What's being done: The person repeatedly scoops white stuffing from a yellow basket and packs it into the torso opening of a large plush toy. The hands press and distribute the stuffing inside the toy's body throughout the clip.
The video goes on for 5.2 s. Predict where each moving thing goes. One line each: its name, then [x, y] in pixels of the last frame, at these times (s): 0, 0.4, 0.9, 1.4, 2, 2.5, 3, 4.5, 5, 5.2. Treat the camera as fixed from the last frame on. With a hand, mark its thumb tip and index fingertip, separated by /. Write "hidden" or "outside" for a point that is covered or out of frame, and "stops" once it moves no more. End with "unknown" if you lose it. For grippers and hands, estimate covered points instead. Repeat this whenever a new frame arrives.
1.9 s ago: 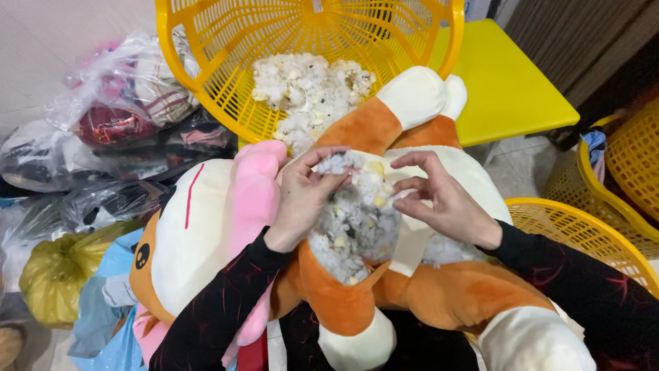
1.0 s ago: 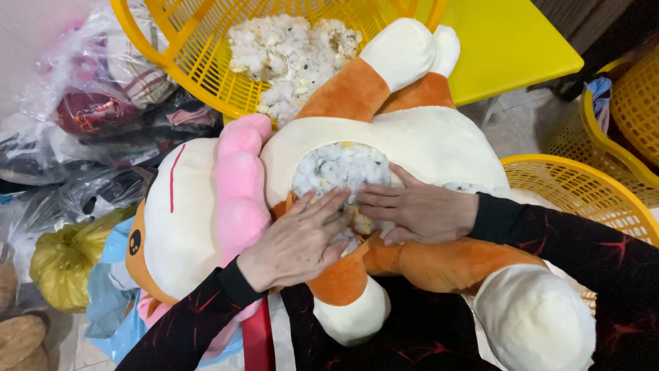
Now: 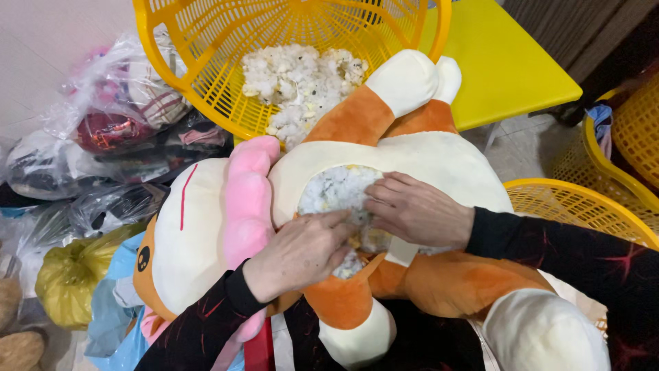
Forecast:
large orange and white plush toy: [352, 214] [355, 218] [360, 214] [351, 208] [365, 229] [365, 229] [365, 229] [356, 219] [355, 225] [356, 219]
handful of white stuffing: hidden hidden hidden hidden hidden hidden [356, 50] [361, 192] hidden hidden
left hand: [341, 253]/[348, 233] [336, 222]/[332, 186] [342, 213]/[331, 194] [356, 243]/[351, 207] [331, 115]/[328, 120] [346, 119]/[342, 135] [322, 102]/[315, 96] [363, 220]/[348, 208] [345, 243]/[349, 218] [346, 241]/[348, 210]
right hand: [379, 233]/[368, 206] [355, 222]/[340, 180] [364, 206]/[355, 170] [374, 241]/[361, 208] [334, 78]/[339, 77] [358, 116]/[348, 108] [344, 54]/[346, 39] [389, 206]/[404, 202] [400, 229]/[385, 216] [379, 236]/[366, 206]

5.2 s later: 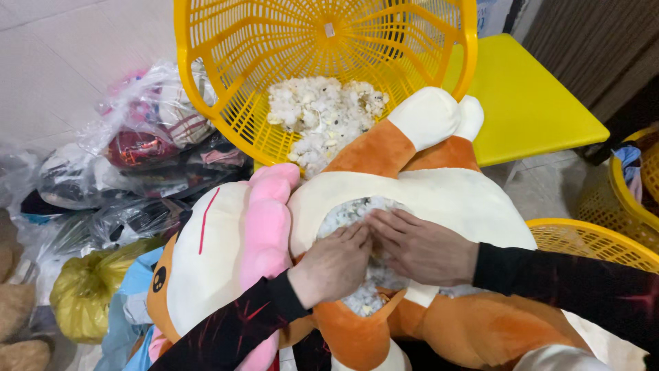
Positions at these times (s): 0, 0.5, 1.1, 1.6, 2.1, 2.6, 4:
handful of white stuffing: hidden hidden hidden [339, 150] [358, 118] [349, 92] [364, 230]
left hand: [358, 268]/[362, 237] [360, 252]/[355, 238] [320, 144]/[319, 138] [311, 151]/[310, 148] [331, 133]/[328, 133] [339, 103]/[337, 99] [369, 265]/[354, 240]
right hand: [393, 267]/[380, 234] [383, 233]/[376, 201] [352, 107]/[360, 103] [361, 155]/[354, 137] [363, 113]/[365, 109] [369, 89]/[364, 80] [386, 285]/[385, 229]

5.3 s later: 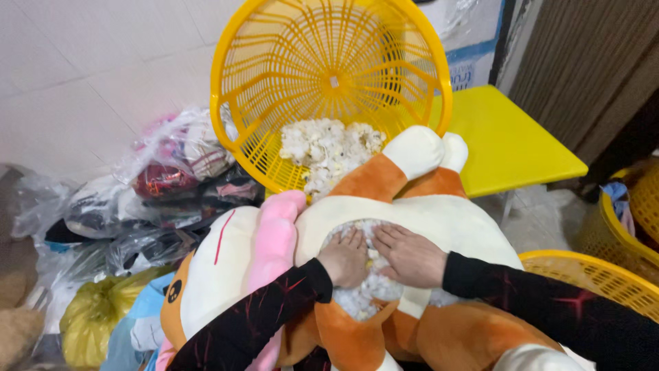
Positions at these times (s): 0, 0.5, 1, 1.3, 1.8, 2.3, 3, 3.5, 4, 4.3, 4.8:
large orange and white plush toy: [371, 263] [366, 258] [366, 258] [366, 258] [366, 258] [358, 250] [363, 268] [360, 257] [362, 266] stops
handful of white stuffing: hidden hidden [333, 179] [337, 165] [353, 147] [356, 230] hidden hidden hidden hidden hidden
left hand: [365, 270]/[362, 236] [329, 166]/[321, 159] [314, 179]/[315, 181] [324, 170]/[324, 168] [343, 142]/[342, 138] [330, 258]/[346, 249] [358, 294]/[334, 298] [344, 279]/[346, 270] [370, 266]/[371, 232] [357, 265]/[356, 234] [357, 268]/[360, 238]
right hand: [380, 271]/[375, 235] [337, 159]/[343, 154] [342, 174]/[348, 165] [346, 173]/[350, 152] [378, 128]/[373, 123] [379, 240]/[364, 211] [394, 313]/[403, 276] [386, 277]/[376, 253] [386, 298]/[376, 245] [382, 271]/[391, 251] [384, 277]/[381, 252]

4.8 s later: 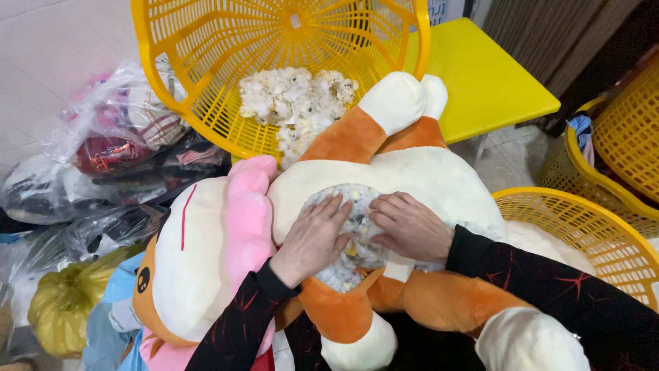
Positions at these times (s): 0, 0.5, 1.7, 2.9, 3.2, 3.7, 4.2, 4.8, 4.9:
left hand: [347, 236]/[348, 203] [334, 247]/[341, 236] [338, 234]/[322, 195] [344, 235]/[335, 200] [348, 240]/[344, 202] [342, 227]/[346, 193] [346, 252]/[350, 223] [346, 258]/[318, 261] [343, 257]/[316, 263]
right hand: [376, 243]/[372, 216] [373, 252]/[357, 232] [353, 222]/[324, 190] [357, 236]/[346, 206] [369, 227]/[369, 214] [363, 223]/[360, 188] [386, 267]/[358, 228] [387, 278]/[417, 240] [387, 277]/[420, 240]

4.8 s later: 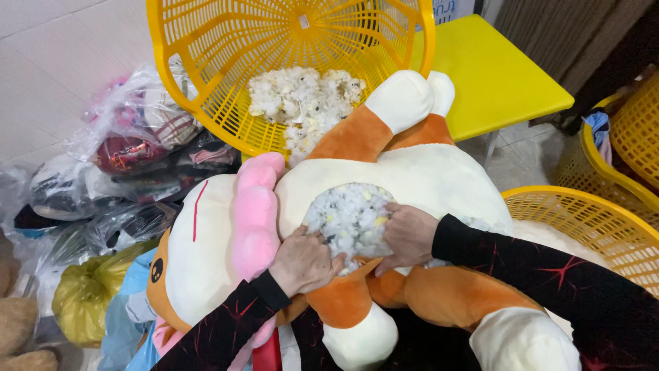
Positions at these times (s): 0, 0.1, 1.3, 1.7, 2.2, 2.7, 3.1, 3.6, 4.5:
left hand: [341, 258]/[314, 262] [338, 258]/[312, 263] [336, 236]/[341, 222] [331, 241]/[340, 217] [327, 239]/[338, 218] [325, 239]/[340, 219] [329, 239]/[340, 218] [334, 234]/[341, 212] [348, 247]/[341, 235]
right hand: [382, 278]/[412, 241] [381, 277]/[414, 241] [386, 274]/[376, 261] [375, 292]/[354, 246] [371, 268]/[359, 252] [380, 302]/[368, 269] [379, 288]/[360, 261] [389, 297]/[356, 254] [370, 259]/[367, 220]

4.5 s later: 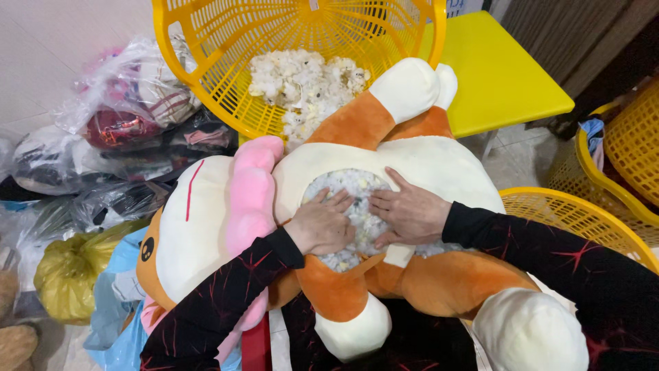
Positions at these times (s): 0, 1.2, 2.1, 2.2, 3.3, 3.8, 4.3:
left hand: [352, 232]/[344, 220] [361, 248]/[339, 251] [386, 249]/[365, 254] [378, 244]/[365, 245] [359, 217]/[360, 206] [284, 136]/[269, 124] [287, 117]/[285, 114]
right hand: [375, 245]/[372, 206] [396, 278]/[394, 252] [407, 196]/[390, 193] [402, 201]/[387, 191] [330, 152]/[330, 149] [307, 82]/[314, 66] [307, 96]/[305, 98]

